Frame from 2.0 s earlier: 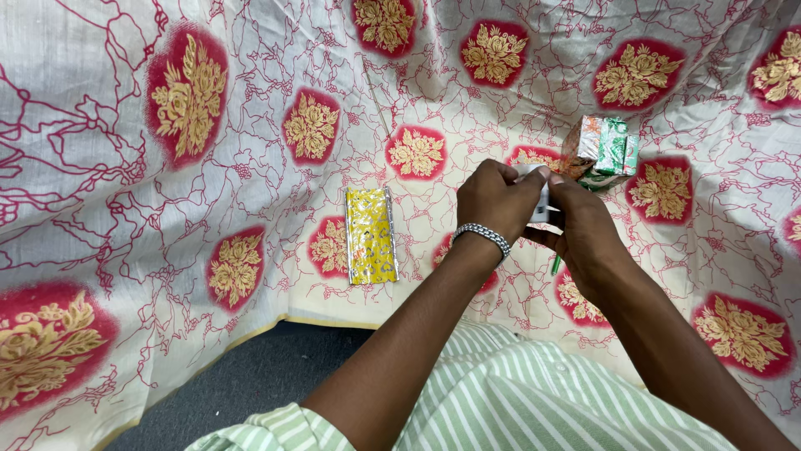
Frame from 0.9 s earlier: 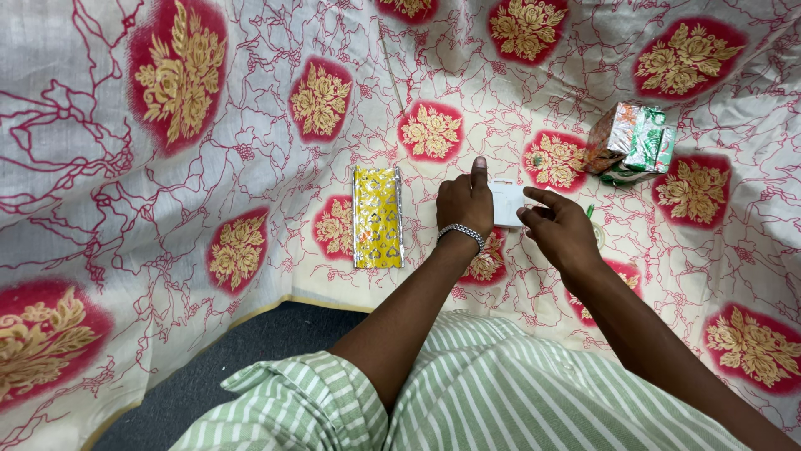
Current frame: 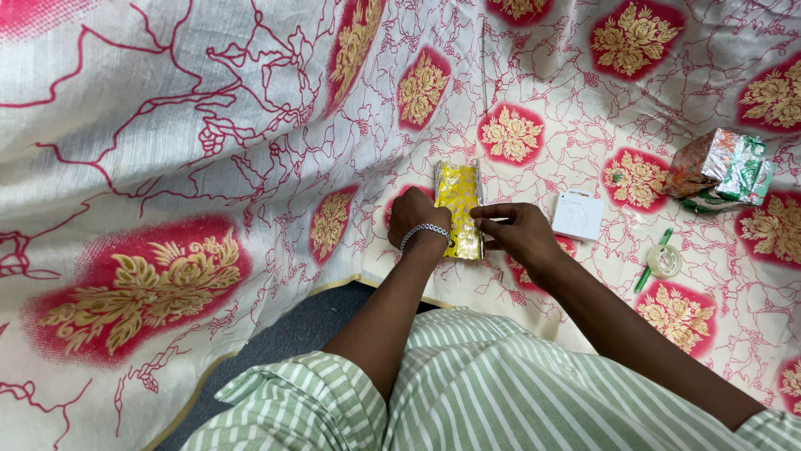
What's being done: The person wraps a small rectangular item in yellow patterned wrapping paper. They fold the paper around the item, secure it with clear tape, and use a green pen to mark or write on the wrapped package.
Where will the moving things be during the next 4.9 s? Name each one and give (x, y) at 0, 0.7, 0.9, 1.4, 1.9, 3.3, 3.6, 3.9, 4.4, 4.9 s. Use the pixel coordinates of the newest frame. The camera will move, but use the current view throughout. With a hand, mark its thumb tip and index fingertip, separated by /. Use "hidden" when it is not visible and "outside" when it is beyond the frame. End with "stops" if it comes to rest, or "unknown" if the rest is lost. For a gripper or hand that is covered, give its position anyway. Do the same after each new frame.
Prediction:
yellow patterned foil wrapping paper: (459, 210) (589, 171) (628, 160) (674, 161) (665, 160) (673, 152) (671, 155) (672, 155) (666, 158) (662, 151)
left hand: (440, 213)/(424, 206) (573, 151)/(560, 150) (589, 142)/(575, 138) (638, 146)/(617, 136) (618, 138)/(602, 121) (580, 113)/(574, 110) (578, 117)/(569, 110) (571, 115)/(560, 109) (568, 114)/(558, 102) (559, 110)/(553, 104)
right hand: (480, 221)/(472, 214) (624, 188)/(643, 178) (666, 194)/(690, 179) (720, 178)/(718, 178) (731, 177)/(722, 172) (776, 183)/(756, 180) (772, 184)/(756, 180) (777, 184)/(762, 183) (774, 184)/(759, 183) (769, 188)/(765, 185)

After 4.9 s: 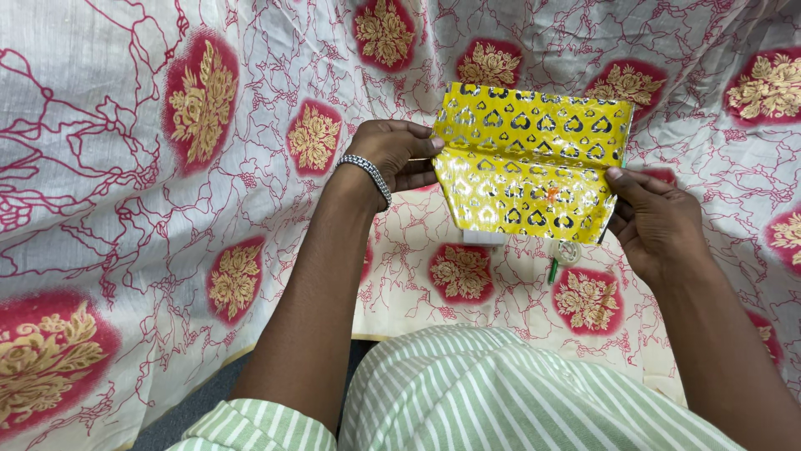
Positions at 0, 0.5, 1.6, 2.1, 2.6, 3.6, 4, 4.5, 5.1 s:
small white rectangular box: (483, 237) (483, 237) (483, 237) (483, 237) (483, 237) (483, 237) (483, 237) (502, 228) (534, 193)
yellow patterned foil wrapping paper: (531, 160) (530, 153) (510, 189) (489, 148) (506, 155) (471, 184) (444, 206) (444, 218) (492, 201)
left hand: (438, 143)/(433, 138) (459, 149)/(434, 153) (473, 184)/(475, 175) (459, 180)/(466, 172) (450, 174)/(449, 166) (436, 165)/(435, 151) (407, 227)/(406, 220) (406, 221)/(404, 213) (462, 207)/(458, 167)
right hand: (617, 174)/(614, 171) (621, 142)/(619, 146) (560, 185)/(561, 151) (559, 172)/(552, 135) (537, 173)/(534, 167) (526, 218)/(533, 191) (513, 238)/(519, 209) (516, 249)/(528, 205) (537, 213)/(575, 169)

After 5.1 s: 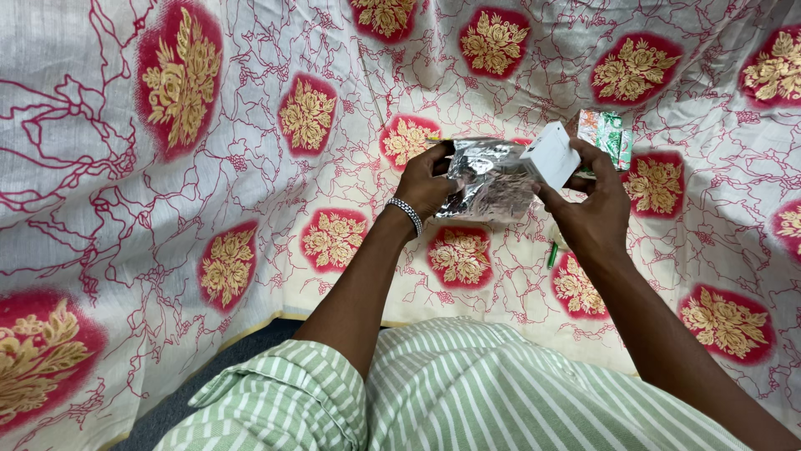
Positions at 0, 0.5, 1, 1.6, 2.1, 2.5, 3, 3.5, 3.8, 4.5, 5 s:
small white rectangular box: (551, 157) (514, 187) (486, 220) (485, 222) (487, 220) (483, 222) (477, 222) stops
yellow patterned foil wrapping paper: (488, 179) (475, 184) (476, 191) (478, 193) (480, 188) stops
left hand: (457, 186)/(453, 144) (435, 201)/(423, 187) (457, 226)/(448, 227) (432, 228)/(423, 211) (449, 251)/(458, 233) (441, 252)/(452, 241) (440, 247)/(452, 230) (442, 245)/(448, 236) stops
right hand: (534, 191)/(574, 145) (512, 220)/(531, 169) (494, 248)/(497, 202) (496, 248)/(500, 203) (497, 266)/(495, 232) (494, 252)/(491, 218) (486, 249)/(482, 219) (490, 244)/(481, 221) (486, 263)/(480, 221) (494, 260)/(488, 226) (493, 250)/(488, 231)

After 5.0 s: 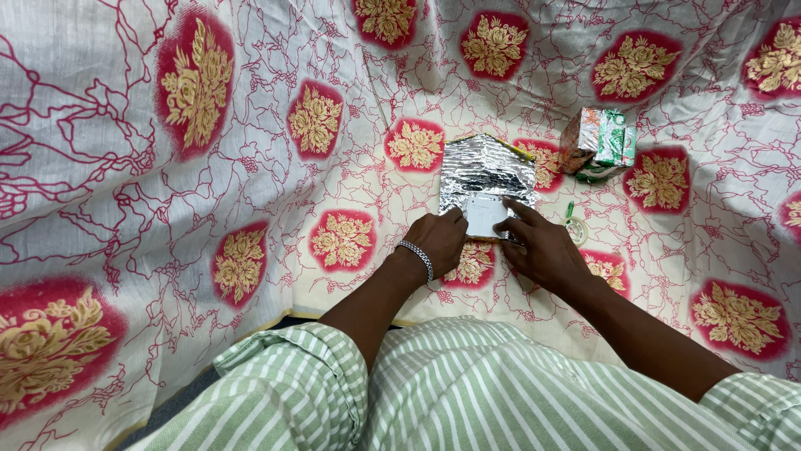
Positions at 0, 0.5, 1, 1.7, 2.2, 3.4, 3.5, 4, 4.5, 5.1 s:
left hand: (460, 242)/(456, 234) (463, 233)/(458, 229) (460, 232)/(450, 223) (465, 225)/(482, 212) (461, 234)/(466, 216) (464, 241)/(467, 226) (463, 241)/(467, 227) (469, 234)/(466, 230) stops
right hand: (507, 249)/(501, 230) (511, 242)/(509, 232) (509, 238)/(507, 230) (509, 236)/(505, 211) (517, 232)/(494, 206) (498, 260)/(497, 228) (494, 262)/(494, 225) (508, 245)/(504, 237) stops

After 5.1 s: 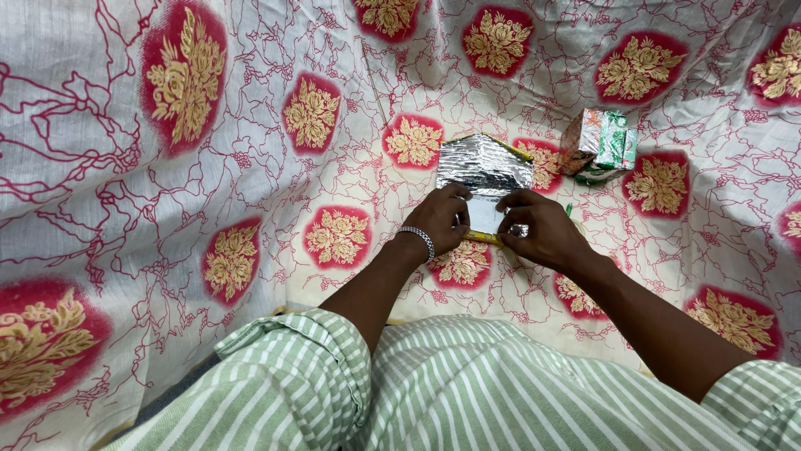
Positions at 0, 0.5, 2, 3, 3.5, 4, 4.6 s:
yellow patterned foil wrapping paper: (484, 185) (484, 183) (485, 184) (489, 183) (488, 174) (494, 173) (495, 171)
left hand: (462, 228)/(460, 224) (460, 223)/(464, 219) (455, 243)/(471, 234) (465, 223)/(477, 203) (469, 208)/(478, 190) (477, 188)/(481, 171) (479, 174)/(475, 160)
right hand: (503, 237)/(501, 231) (504, 239)/(497, 233) (499, 246)/(500, 234) (509, 220)/(507, 215) (510, 210)/(511, 198) (514, 194)/(520, 178) (514, 179)/(523, 166)

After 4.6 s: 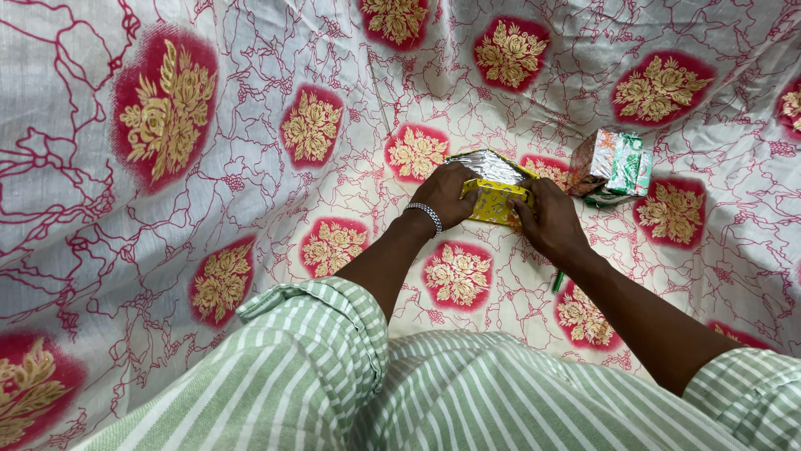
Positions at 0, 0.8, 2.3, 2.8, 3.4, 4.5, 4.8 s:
yellow patterned foil wrapping paper: (493, 192) (496, 191) (504, 198) (505, 198) (488, 198) (486, 208) (487, 209)
left hand: (476, 194)/(473, 179) (478, 179)/(465, 181) (488, 212)/(489, 206) (509, 231)/(498, 209) (500, 229)/(506, 200) (475, 229)/(490, 214) (473, 230)/(490, 215)
right hand: (511, 201)/(521, 188) (512, 190)/(520, 181) (509, 193)/(512, 180) (525, 190)/(513, 179) (513, 209)/(510, 203) (506, 206)/(504, 195) (510, 201)/(512, 191)

